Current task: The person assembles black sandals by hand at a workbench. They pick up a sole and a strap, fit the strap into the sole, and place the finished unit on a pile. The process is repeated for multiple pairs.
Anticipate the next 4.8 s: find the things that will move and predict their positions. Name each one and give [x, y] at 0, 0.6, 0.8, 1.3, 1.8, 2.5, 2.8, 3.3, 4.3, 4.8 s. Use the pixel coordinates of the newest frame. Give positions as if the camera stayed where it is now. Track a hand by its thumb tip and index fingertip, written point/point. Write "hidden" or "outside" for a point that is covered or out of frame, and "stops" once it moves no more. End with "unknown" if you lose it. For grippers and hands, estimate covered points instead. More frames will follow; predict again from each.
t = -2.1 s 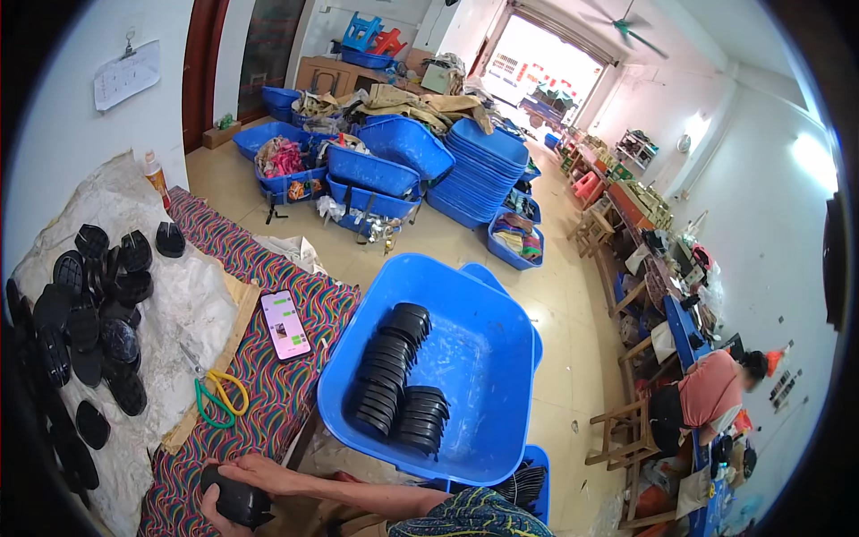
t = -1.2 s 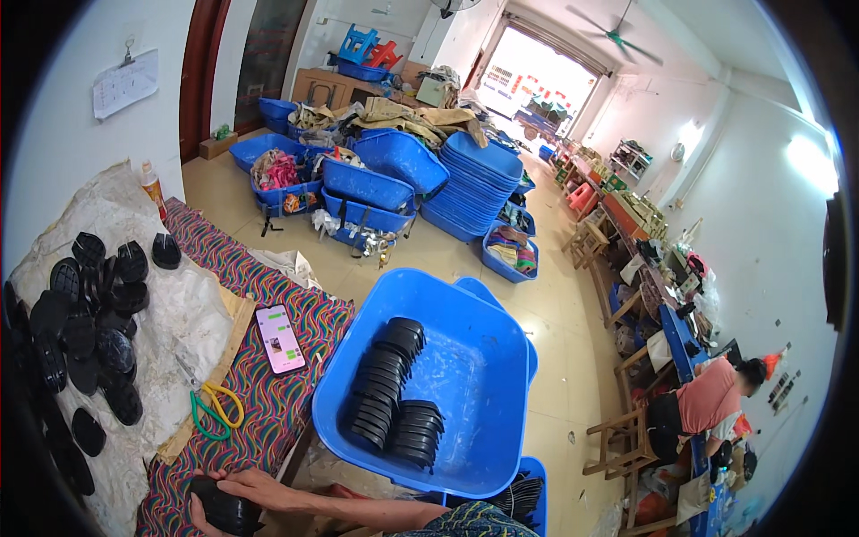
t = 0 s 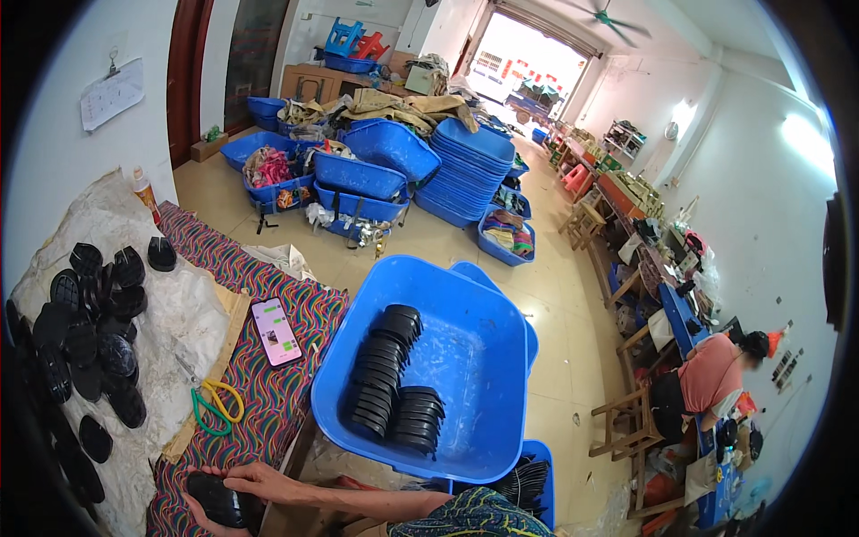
black heel sole with edge strip: [219, 499] [220, 502] [229, 508] [247, 525] [219, 530] hidden hidden hidden hidden hidden
left hand: [182, 494]/[196, 471] [180, 490]/[189, 466] [184, 494]/[196, 470] [187, 503]/[199, 477] [195, 521]/[197, 474] unknown
right hand: [228, 480]/[230, 491] [235, 489]/[229, 496] [241, 495]/[240, 502] [266, 513]/[268, 515] [280, 502]/[294, 510] [239, 474]/[254, 478] [241, 475]/[256, 479] [239, 474]/[255, 479] outside outside

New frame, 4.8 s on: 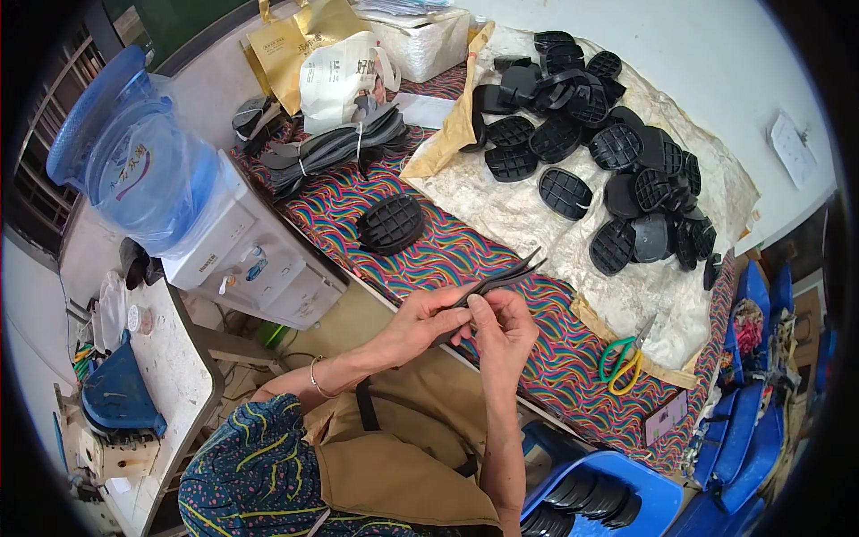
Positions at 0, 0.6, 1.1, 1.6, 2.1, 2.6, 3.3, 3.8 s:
dark gray curved strap: [472, 297] [512, 368] [519, 454] [522, 396] [529, 394] [548, 322] [515, 328] [512, 320]
dark gray curved strap: [470, 293] [370, 232] [352, 193] [363, 189] [363, 189] [363, 189] hidden hidden
left hand: [469, 313]/[488, 308] [370, 212]/[385, 225] [380, 184]/[374, 168] [537, 351]/[550, 345] [558, 360]/[556, 361] [564, 203]/[594, 176] [547, 192]/[577, 177] [539, 190]/[567, 173]
right hand: [476, 299]/[483, 301] [540, 369]/[546, 359] [583, 423]/[571, 417] [535, 370]/[517, 374] [540, 398]/[549, 382] [573, 287]/[576, 273] [533, 265]/[546, 254] [530, 264]/[543, 252]

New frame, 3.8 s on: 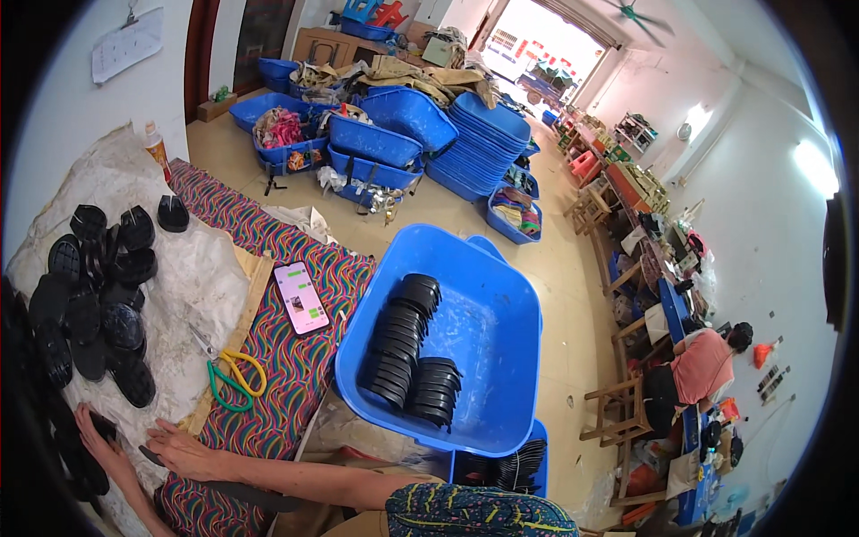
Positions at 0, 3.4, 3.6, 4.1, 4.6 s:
dark gray curved strap: [221, 486] [216, 481] [221, 481] [237, 491] [373, 444]
black grid-patterned heel sole: [102, 427] [94, 484] [130, 505] [189, 524] [197, 528]
left hand: [105, 436]/[84, 407] [99, 488]/[87, 476] [118, 504]/[108, 492] [179, 529]/[159, 520] [198, 524]/[177, 514]
right hand: [168, 458]/[154, 445] [164, 453]/[151, 441] [166, 455]/[151, 443] [176, 454]/[171, 447] [360, 428]/[346, 419]

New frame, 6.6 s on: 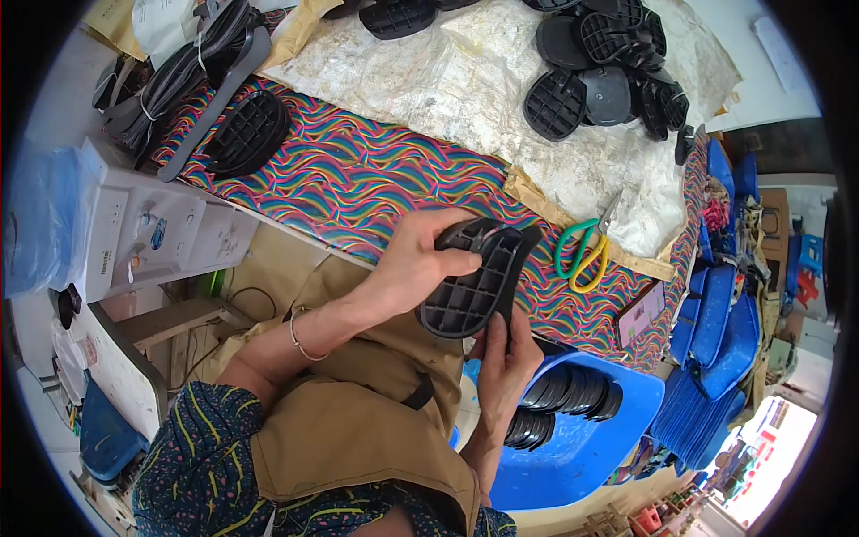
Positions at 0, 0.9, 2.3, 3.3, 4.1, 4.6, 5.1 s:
dark gray curved strap: [502, 311] [493, 340] [442, 275] [445, 300] [445, 292] [452, 275] [454, 266]
black grid-patterned heel sole: [471, 279] [481, 297] [412, 261] [430, 283] [426, 272] [445, 269] [450, 262]
left hand: [477, 267]/[492, 238] [482, 272]/[477, 236] [384, 256]/[406, 200] [422, 299]/[434, 262] [424, 294]/[433, 253] [432, 286]/[464, 244] [419, 258]/[497, 257]
right hand: [497, 319]/[499, 296] [486, 348]/[487, 328] [454, 298]/[454, 268] [462, 318]/[463, 315] [459, 301]/[463, 295] [466, 281]/[463, 280] [473, 264]/[468, 264]

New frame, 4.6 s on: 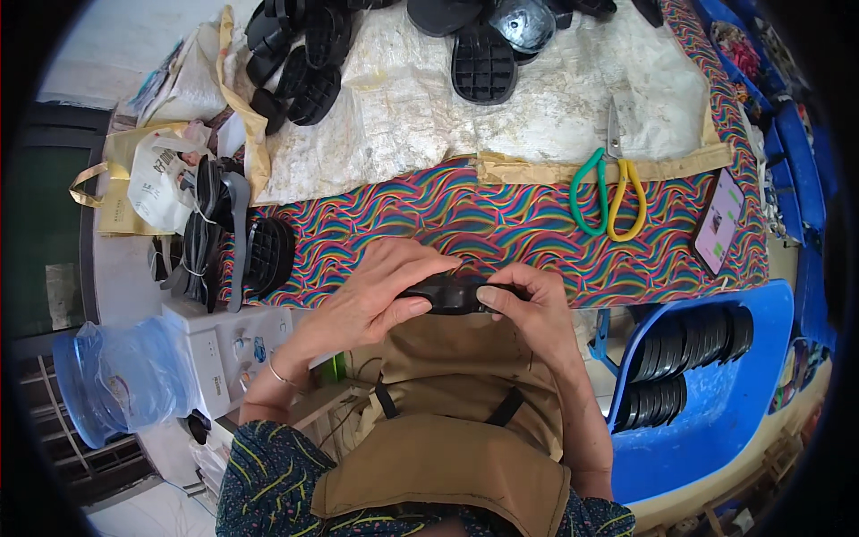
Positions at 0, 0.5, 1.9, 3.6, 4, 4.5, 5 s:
dark gray curved strap: [460, 295] [464, 284] [483, 313] [526, 277] [528, 289] [549, 288] [634, 264]
black grid-patterned heel sole: [450, 293] [458, 282] [441, 380] [501, 348] [505, 353] [538, 358] [598, 329]
left hand: [433, 317]/[450, 263] [430, 291]/[494, 257] [435, 356]/[421, 283] [497, 322]/[471, 253] [505, 338]/[480, 284] [546, 358]/[538, 253] [526, 336]/[555, 294]
right hand: [485, 292]/[485, 291] [483, 273]/[482, 273] [522, 401]/[537, 384] [564, 386]/[575, 322] [551, 359]/[562, 319] [598, 341]/[591, 311] [653, 337]/[634, 312]

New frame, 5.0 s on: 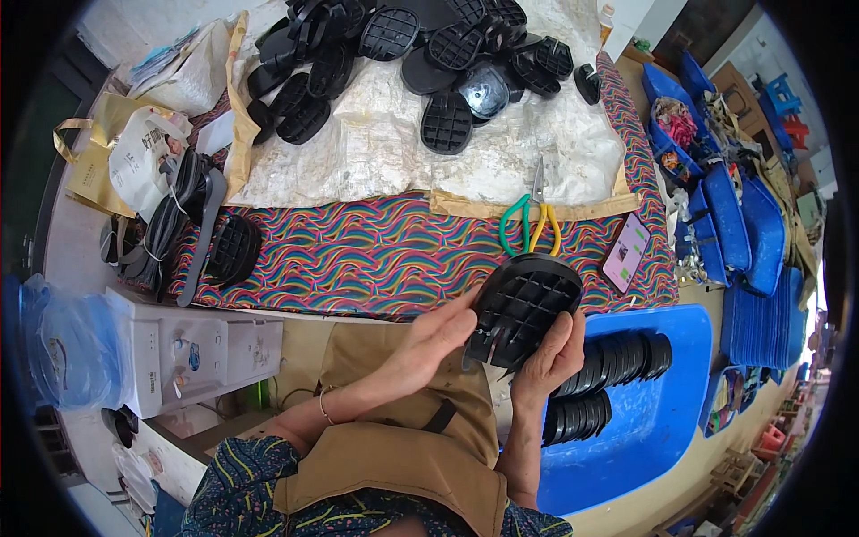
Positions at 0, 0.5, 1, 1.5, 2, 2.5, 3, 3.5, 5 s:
dark gray curved strap: [548, 262] [543, 268] [525, 277] [507, 272] [493, 320] [483, 291] [479, 283] [478, 276] [476, 263]
black grid-patterned heel sole: [523, 311] [520, 316] [505, 327] [488, 324] [458, 361] [447, 337] [455, 330] [465, 325] [464, 321]
left hand: [470, 309]/[487, 290] [476, 315]/[480, 288] [480, 295]/[487, 270] [491, 320]/[496, 258] [465, 359]/[496, 284] [460, 342]/[487, 264] [464, 324]/[463, 250] [471, 324]/[461, 256] [469, 317]/[466, 255]
right hand: [567, 314]/[551, 302] [561, 322]/[555, 300] [544, 326]/[543, 303] [530, 327]/[526, 305] [511, 316]/[491, 312] [503, 317]/[491, 300] [507, 312]/[506, 279] [504, 293]/[504, 269] [510, 281]/[504, 257]

